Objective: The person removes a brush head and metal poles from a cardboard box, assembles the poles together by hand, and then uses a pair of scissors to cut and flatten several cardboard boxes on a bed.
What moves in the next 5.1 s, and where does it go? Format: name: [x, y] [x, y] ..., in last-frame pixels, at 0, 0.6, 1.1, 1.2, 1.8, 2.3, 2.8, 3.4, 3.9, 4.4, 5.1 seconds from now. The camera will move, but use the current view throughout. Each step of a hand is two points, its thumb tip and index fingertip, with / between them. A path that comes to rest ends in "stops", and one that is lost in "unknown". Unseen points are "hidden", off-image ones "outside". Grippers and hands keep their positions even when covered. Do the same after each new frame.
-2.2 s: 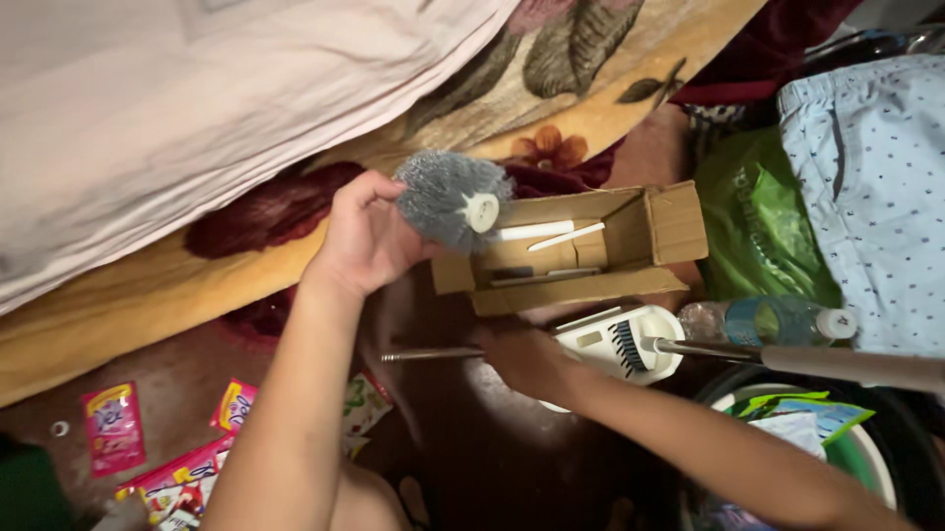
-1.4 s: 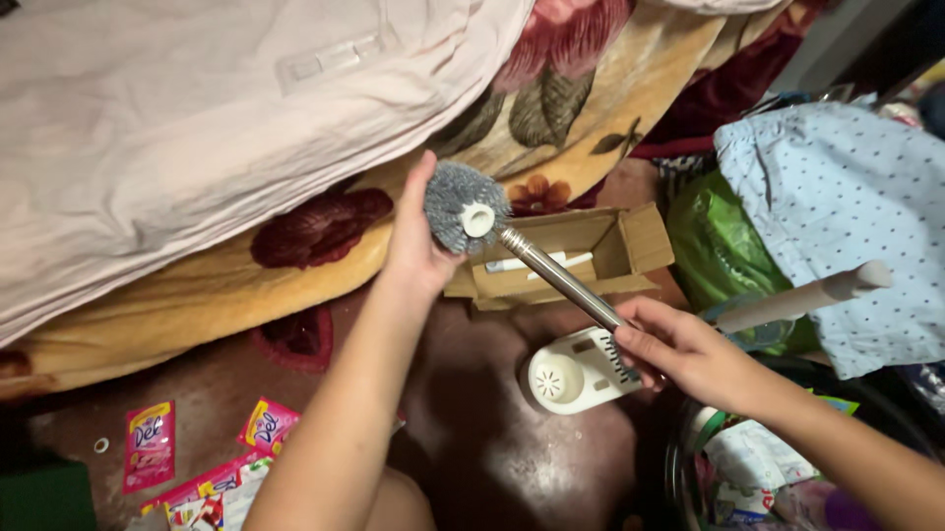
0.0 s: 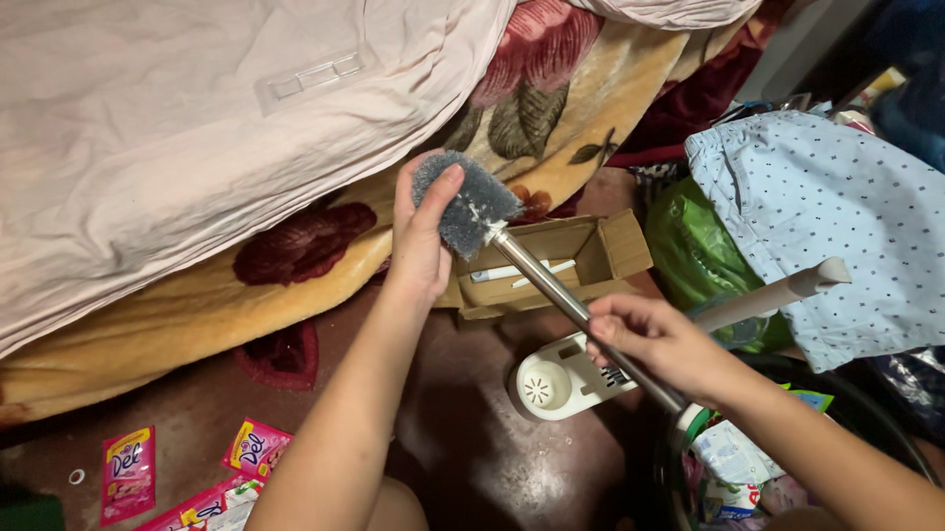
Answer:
grey toilet brush head: [464, 204] [462, 202] [448, 196] [451, 197] [442, 185] [455, 191] [444, 191] [447, 182] [451, 182] [454, 188] [457, 194]
steel pole: [588, 320] [584, 317] [574, 272] [577, 285] [574, 276] [569, 311] [564, 278] [571, 273] [561, 303] [560, 312] [558, 310]
left hand: [452, 172]/[442, 156] [450, 176]/[434, 154] [457, 173]/[422, 164] [458, 175]/[423, 161] [446, 166]/[403, 154] [450, 175]/[428, 152] [438, 167]/[417, 154] [438, 166]/[414, 152] [449, 175]/[425, 151] [446, 177]/[442, 161] [453, 185]/[440, 165]
right hand: [592, 325]/[582, 326] [591, 321]/[577, 323] [587, 302]/[591, 271] [585, 307]/[587, 284] [579, 304]/[585, 276] [577, 317]/[565, 337] [572, 303]/[576, 271] [564, 298]/[570, 271] [564, 300]/[550, 316] [565, 303]/[549, 328] [566, 296]/[547, 327]

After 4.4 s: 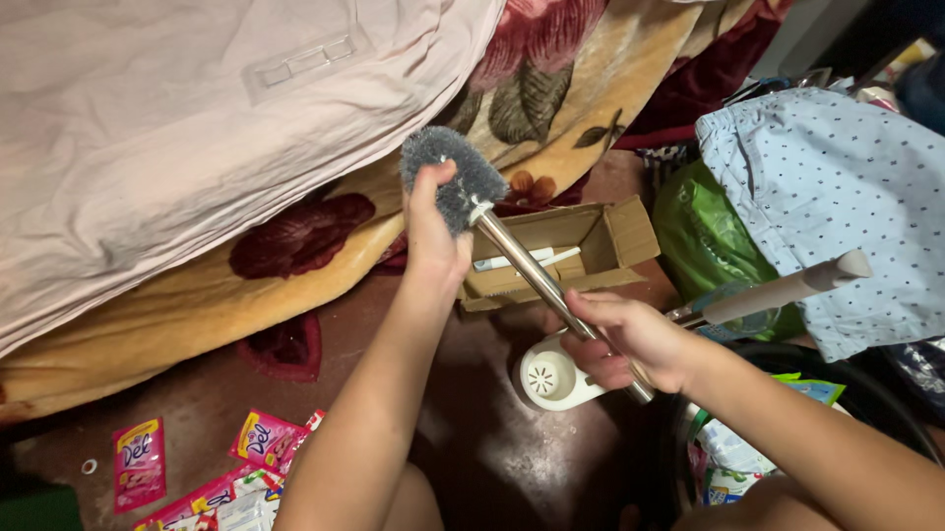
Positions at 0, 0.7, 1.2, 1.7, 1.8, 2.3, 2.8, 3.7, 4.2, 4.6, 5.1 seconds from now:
grey toilet brush head: [453, 177] [458, 183] [491, 180] [551, 206] [574, 203] [608, 229] [629, 233] [720, 134] [839, 84] [849, 75] [880, 47]
steel pole: [564, 305] [562, 304] [574, 272] [624, 310] [643, 309] [674, 335] [689, 341] [655, 275] [672, 206] [673, 213] [688, 200]
white plastic handle grip: [502, 261] [502, 261] [502, 261] [502, 261] [502, 261] [502, 261] [514, 245] [528, 214] [522, 324] [555, 360] [593, 362]
left hand: [445, 166]/[442, 149] [453, 174]/[439, 153] [488, 169]/[472, 156] [490, 178]/[506, 207] [504, 210]/[510, 234] [518, 289]/[516, 290] [513, 283]/[515, 283] [510, 278]/[510, 265] [474, 373]/[474, 345] [495, 386]/[498, 354] [538, 349]/[515, 353]
right hand: [570, 297]/[553, 322] [571, 289]/[551, 322] [575, 275]/[570, 291] [618, 305]/[612, 318] [635, 301]/[627, 317] [670, 330]/[660, 345] [684, 332]/[672, 350] [663, 265]/[642, 259] [673, 211]/[653, 200] [679, 217]/[651, 201] [698, 195]/[666, 183]

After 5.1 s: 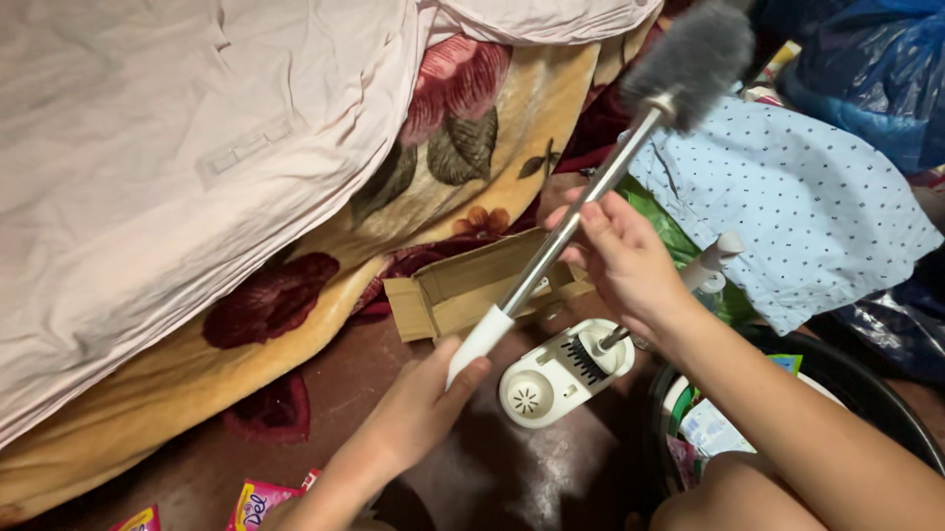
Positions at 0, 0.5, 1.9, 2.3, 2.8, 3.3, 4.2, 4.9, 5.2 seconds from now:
grey toilet brush head: [690, 65] [637, 63] [548, 40] [692, 22] [686, 0] outside outside [584, 10] [552, 30]
steel pole: [582, 209] [554, 211] [523, 185] [608, 150] [610, 128] [601, 137] [589, 140] [554, 168] [535, 176]
white plastic handle grip: [465, 358] [466, 366] [447, 370] [467, 348] [427, 377] [441, 369] [449, 330] [483, 347] [490, 341]
left hand: [480, 365]/[466, 373] [486, 353]/[492, 368] [478, 311]/[500, 357] [508, 339]/[496, 351] [476, 340]/[480, 313] [482, 334]/[487, 308] [503, 319]/[495, 320] [522, 309]/[533, 345] [523, 287]/[537, 317]
right hand: [586, 204]/[563, 198] [549, 229]/[530, 219] [541, 87]/[532, 136] [650, 42]/[624, 92] outside/[658, 44] outside/[639, 55] [664, 6]/[625, 72] [581, 71]/[563, 125] [547, 89]/[534, 138]

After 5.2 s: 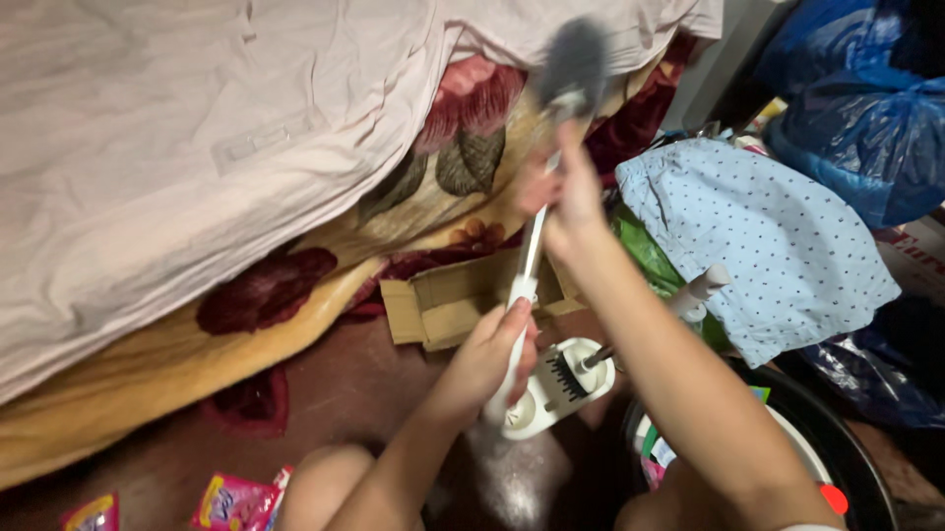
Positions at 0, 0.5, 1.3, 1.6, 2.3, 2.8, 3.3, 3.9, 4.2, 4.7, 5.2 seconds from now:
grey toilet brush head: [573, 69] [352, 26] [402, 64] [326, 65] [355, 83] [360, 119] [348, 101] [372, 87] [387, 79] [415, 62] [394, 55]
steel pole: [543, 199] [428, 159] [452, 190] [417, 199] [436, 206] [429, 203] [425, 202] [451, 203] [484, 188] [488, 196] [474, 199]
white plastic handle grip: [511, 344] [507, 302] [508, 334] [540, 391] [531, 368] [536, 379] [532, 376] [616, 447] [607, 392] [582, 376] [575, 358]
left hand: [524, 301]/[534, 331] [440, 165]/[456, 171] [449, 175]/[470, 203] [411, 161]/[436, 188] [414, 169]/[446, 191] [407, 166]/[440, 191] [405, 167]/[438, 191] [411, 146]/[477, 178] [463, 159]/[510, 192] [471, 165]/[513, 200] [458, 166]/[496, 199]
right hand: [563, 122]/[546, 165] [483, 317]/[516, 274] [502, 357]/[502, 349] [552, 400]/[552, 375] [551, 386]/[516, 383] [555, 382]/[510, 376] [557, 383]/[532, 383] [591, 442]/[582, 414] [584, 399]/[597, 352] [576, 381]/[580, 346] [565, 375]/[572, 343]

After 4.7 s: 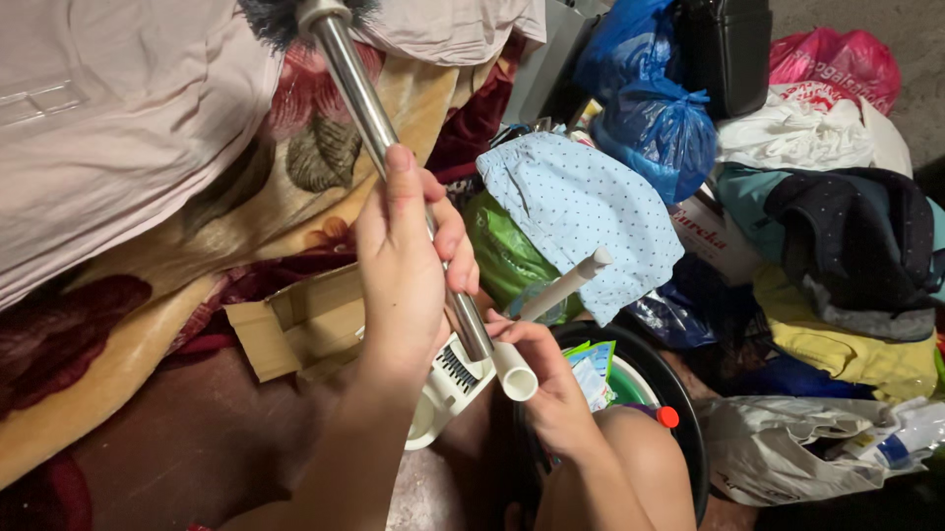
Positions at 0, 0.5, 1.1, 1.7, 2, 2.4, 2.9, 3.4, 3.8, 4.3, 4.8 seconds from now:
grey toilet brush head: [306, 18] [277, 7] outside [178, 10] [187, 22] outside [256, 54] [268, 58] [329, 129] [377, 230] [422, 405]
steel pole: [411, 192] [393, 196] [353, 178] [323, 182] [327, 184] [342, 182] [351, 227] [358, 229] [427, 249] [482, 300] [491, 403]
white plastic handle grip: [509, 369] [491, 350] [472, 356] [469, 362] [459, 359] [446, 355] [438, 374] [441, 378] [529, 374] [634, 399] [598, 403]
left hand: [390, 156]/[437, 196] [369, 157]/[414, 195] [328, 153]/[372, 186] [296, 151]/[341, 181] [316, 168]/[360, 196] [319, 158]/[362, 185] [299, 165]/[336, 192] [307, 171]/[347, 196] [255, 165]/[288, 166] [331, 197]/[328, 201] [344, 296]/[301, 287]
right hand: [505, 375]/[502, 340] [484, 371]/[484, 337] [481, 378]/[470, 351] [482, 390]/[474, 359] [464, 392]/[462, 357] [451, 391]/[455, 350] [463, 389]/[424, 387] [462, 392]/[415, 397] [533, 400]/[538, 355] [667, 450]/[647, 392] [610, 445]/[599, 407]

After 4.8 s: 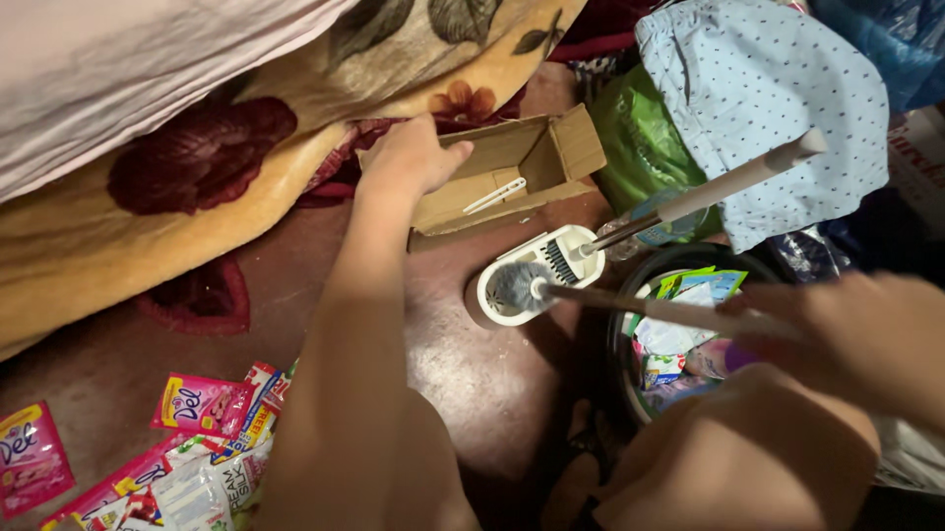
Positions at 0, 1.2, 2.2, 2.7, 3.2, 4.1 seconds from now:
steel pole: [594, 296] [528, 277] stops
white plastic handle grip: [723, 320] [587, 247] stops
white plastic tweezers: [495, 196] [495, 196] [516, 159] [584, 218] [571, 275] [557, 287]
open cardboard box: [487, 176] [487, 176] [487, 176] [487, 176] [487, 176] [487, 196]
left hand: [470, 150]/[426, 135] [451, 203]/[451, 203] [474, 176]/[473, 179] [530, 222]/[527, 195] [519, 192]/[499, 177] [462, 267]/[466, 266]
right hand: [738, 361]/[730, 322] [625, 229]/[607, 176] [596, 184]/[606, 130] [614, 233]/[610, 224] [590, 286]/[590, 286] [600, 270]/[585, 270]

